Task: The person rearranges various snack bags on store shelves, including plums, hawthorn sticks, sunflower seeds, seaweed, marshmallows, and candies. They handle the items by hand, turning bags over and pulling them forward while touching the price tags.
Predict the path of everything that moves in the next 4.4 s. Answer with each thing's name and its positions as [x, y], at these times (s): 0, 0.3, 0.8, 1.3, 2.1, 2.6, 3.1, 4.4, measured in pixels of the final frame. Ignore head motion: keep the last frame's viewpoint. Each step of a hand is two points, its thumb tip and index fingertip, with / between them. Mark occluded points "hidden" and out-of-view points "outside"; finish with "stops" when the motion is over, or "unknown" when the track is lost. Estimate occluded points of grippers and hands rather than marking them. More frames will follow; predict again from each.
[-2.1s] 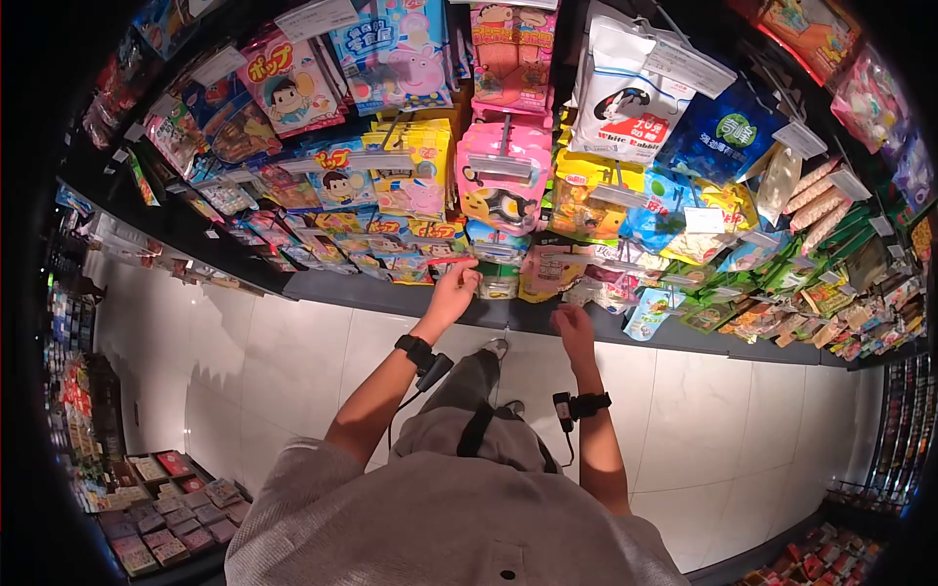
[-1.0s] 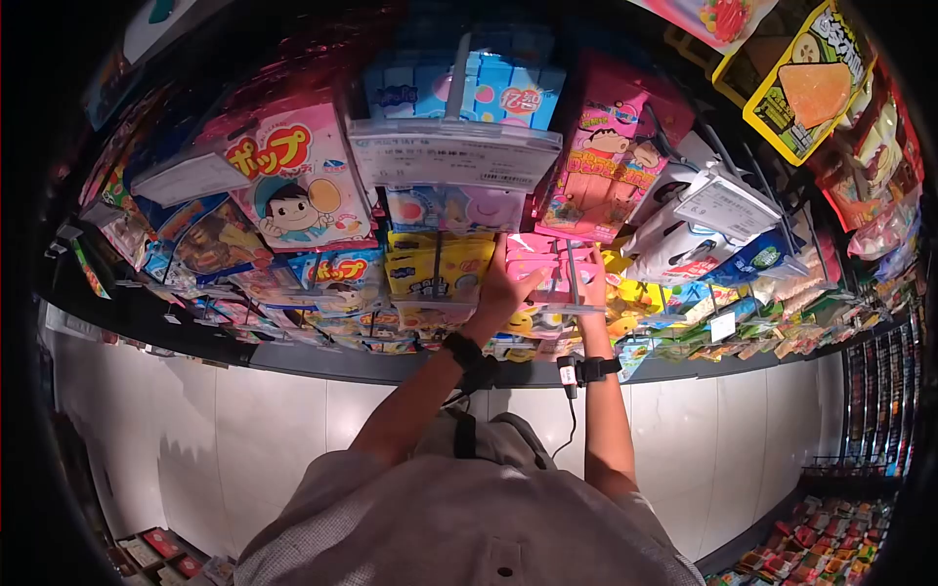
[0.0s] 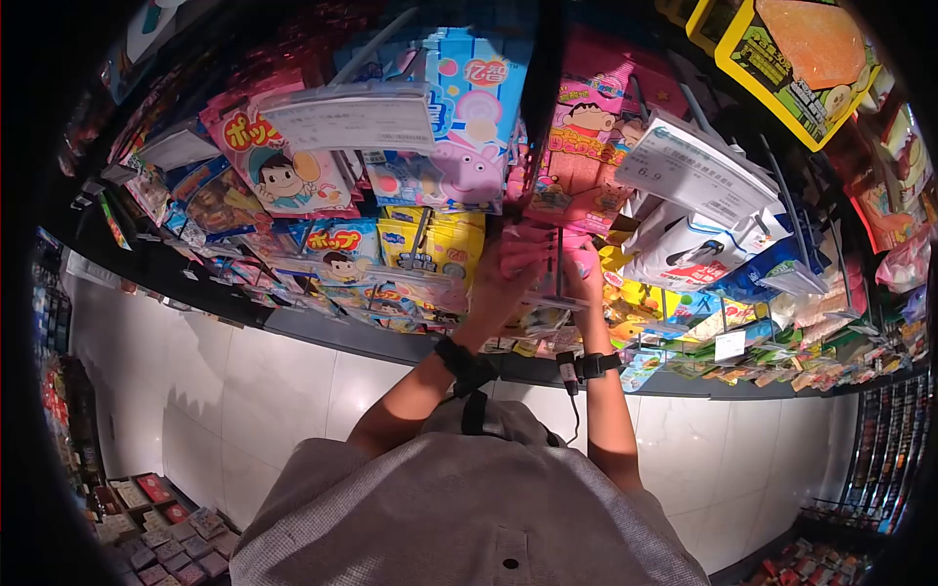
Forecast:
left hand: [540, 267]/[531, 243] [540, 266]/[525, 224] [536, 268]/[503, 220] [515, 289]/[496, 249] [516, 289]/[501, 253] [512, 292]/[506, 263] [518, 312]/[498, 281] [415, 296]/[427, 342]
right hand: [563, 255]/[577, 238] [565, 256]/[568, 237] [569, 302]/[571, 292] [562, 333]/[565, 323] [572, 344]/[604, 301] [589, 359]/[617, 312] [597, 357]/[623, 323] [537, 329]/[518, 347]

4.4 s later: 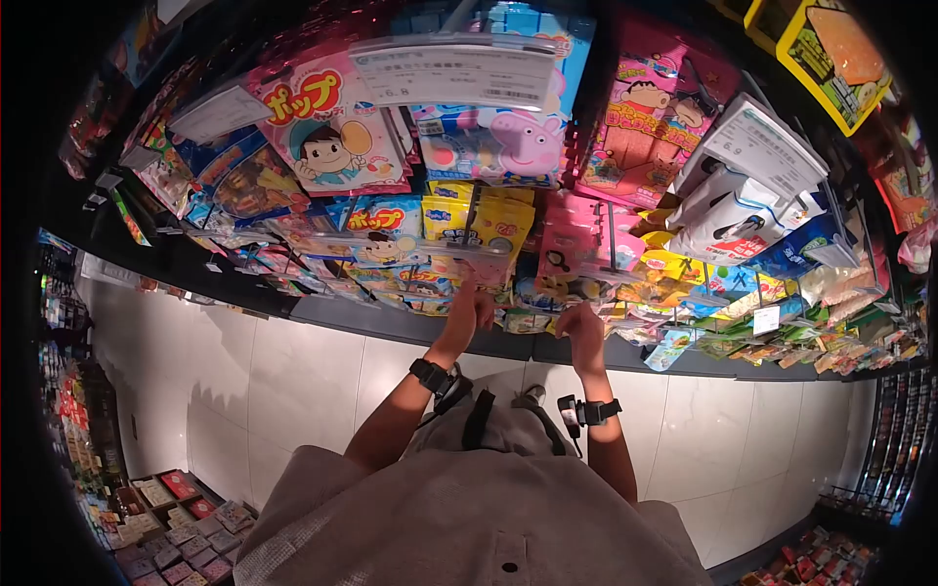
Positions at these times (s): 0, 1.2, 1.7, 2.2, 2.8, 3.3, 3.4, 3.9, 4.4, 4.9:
left hand: [463, 273]/[475, 320] [481, 285]/[487, 301] [478, 288]/[484, 304] [456, 275]/[464, 323] [460, 223]/[438, 197] [469, 196]/[457, 177] [465, 208]/[445, 187] [445, 271]/[441, 248] [356, 273]/[341, 253] [374, 202]/[367, 195]
right hand: [584, 304]/[566, 322] [541, 325]/[556, 268] [541, 313]/[558, 271] [578, 304]/[556, 270] [491, 230]/[529, 193] [492, 202]/[517, 187] [490, 209]/[513, 195] [476, 278]/[507, 256] [414, 269]/[421, 244] [405, 196]/[430, 184]

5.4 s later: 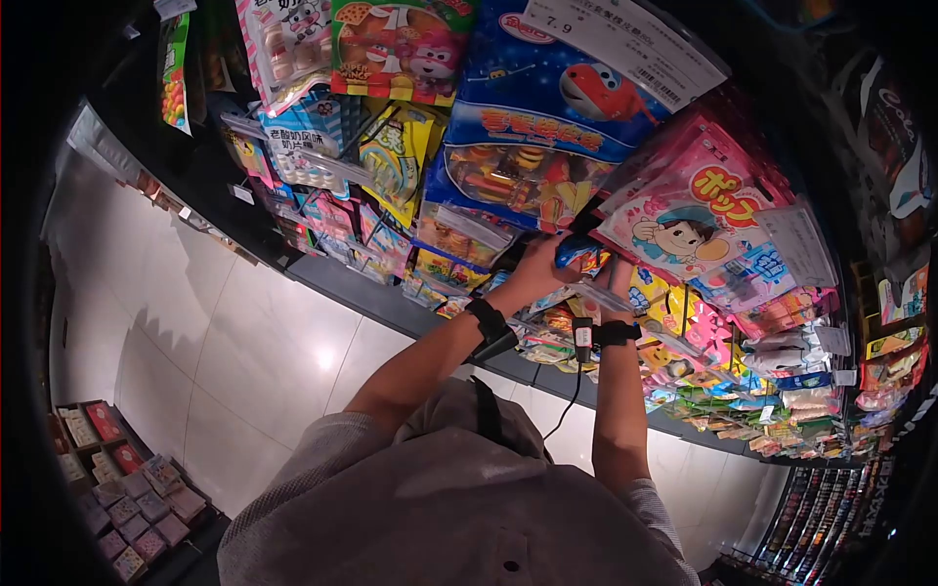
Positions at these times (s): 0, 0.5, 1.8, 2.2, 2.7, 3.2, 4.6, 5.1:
blue Pop lollipop bags: [582, 267] [573, 274] [564, 276] [564, 276] [564, 276] hidden hidden hidden
dark blue gummy bags: [465, 227] [465, 227] [465, 234] [457, 239] [467, 200] stops
yellow cartoon candy bags: [396, 158] [396, 158] [396, 158] [396, 158] [391, 161] [392, 164] [383, 161] [374, 157]
left hand: [579, 267]/[567, 235] [565, 279]/[556, 245] [455, 208]/[437, 166] [422, 278]/[424, 247] [355, 199]/[355, 165] [386, 113]/[389, 130] [344, 196]/[349, 174] [274, 125]/[264, 105]
right hand: [623, 240]/[601, 230] [595, 267]/[592, 255] [497, 231]/[516, 223] [441, 283]/[461, 268] [386, 215]/[408, 198] [415, 124]/[439, 126] [397, 217]/[404, 218] [314, 210]/[314, 243]

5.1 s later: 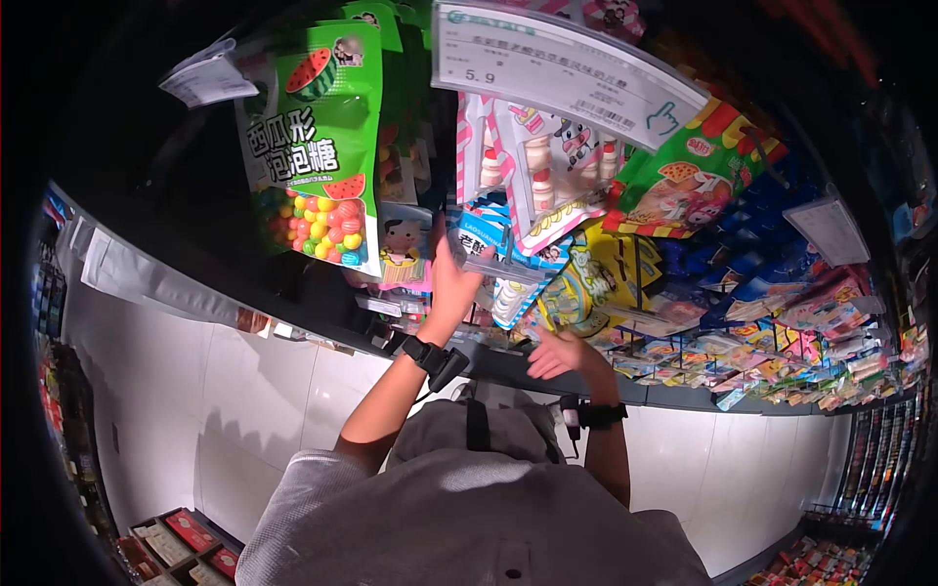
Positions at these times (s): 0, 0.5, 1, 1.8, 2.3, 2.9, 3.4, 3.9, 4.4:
blue and white milk tablet bags: [509, 267] [511, 265] [506, 250] [506, 278] [491, 254] stops
left hand: [489, 250]/[449, 219] [504, 210]/[497, 207] [487, 190]/[494, 186] [479, 242]/[465, 233] [416, 287]/[408, 268] [452, 321]/[452, 309] [475, 317]/[476, 298] [479, 287]/[481, 274] [469, 305]/[468, 301]
right hand: [536, 329]/[531, 358] [538, 234]/[557, 212] [559, 198]/[553, 194] [523, 282]/[532, 267] [529, 318]/[530, 327] [539, 312]/[545, 289] [498, 331]/[501, 314] [486, 291]/[494, 282] [483, 314]/[487, 304]

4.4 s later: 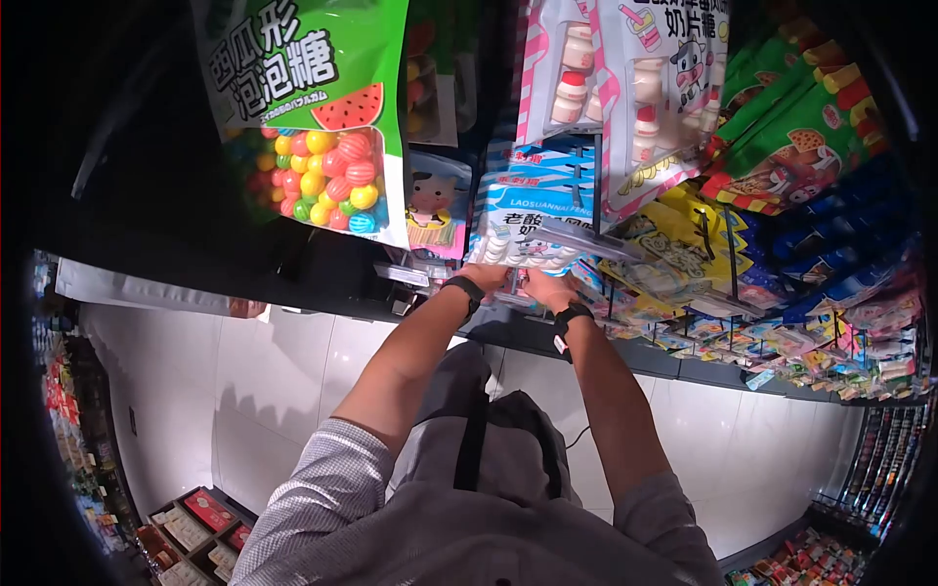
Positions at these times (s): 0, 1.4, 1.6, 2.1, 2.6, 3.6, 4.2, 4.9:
pink and light blue snack bags: hidden [610, 306] [608, 298] [597, 295] [623, 310] [702, 384] hidden hidden
left hand: [508, 272]/[506, 266] [594, 304]/[607, 283] [593, 285]/[606, 263] [601, 283]/[597, 273] [618, 317]/[604, 306] [757, 425]/[759, 411] [797, 385]/[799, 371] [810, 373]/[813, 366]
right hand: [526, 284]/[529, 271] [616, 384]/[617, 372] [636, 384]/[638, 372] [666, 398]/[666, 391] [699, 357]/[702, 344] [744, 429]/[742, 420] [779, 440]/[776, 433] [817, 404]/[818, 397]

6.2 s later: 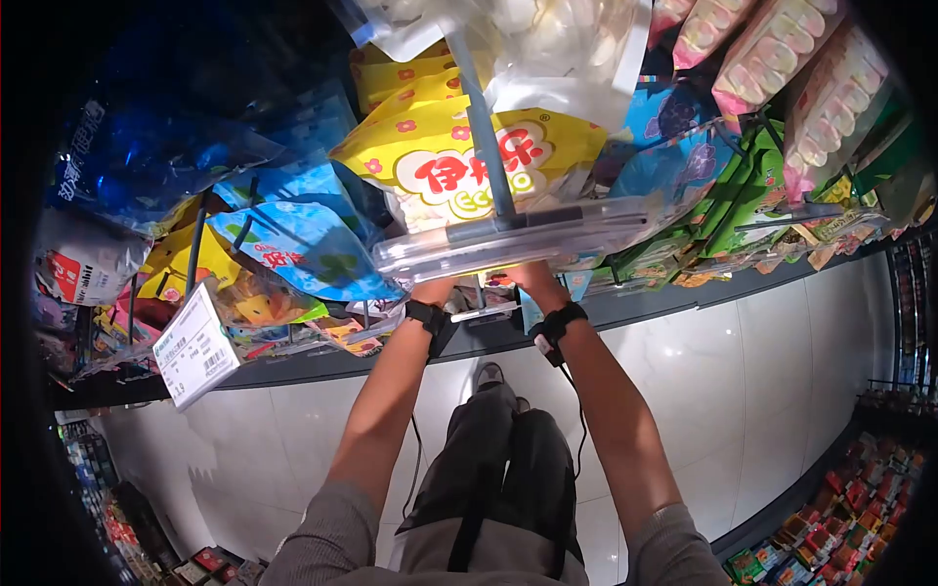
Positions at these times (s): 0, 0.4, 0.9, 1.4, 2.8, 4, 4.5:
left hand: [466, 254]/[461, 241] [481, 256]/[475, 247] [459, 309]/[456, 283] [511, 359]/[512, 332] [701, 340]/[710, 309] [682, 251]/[673, 237] [668, 245]/[653, 238]
right hand: [493, 259]/[495, 240] [499, 280]/[500, 268] [545, 315]/[547, 295] [609, 321]/[606, 312] [722, 330]/[716, 322] [776, 315]/[773, 284] [767, 334]/[762, 317]

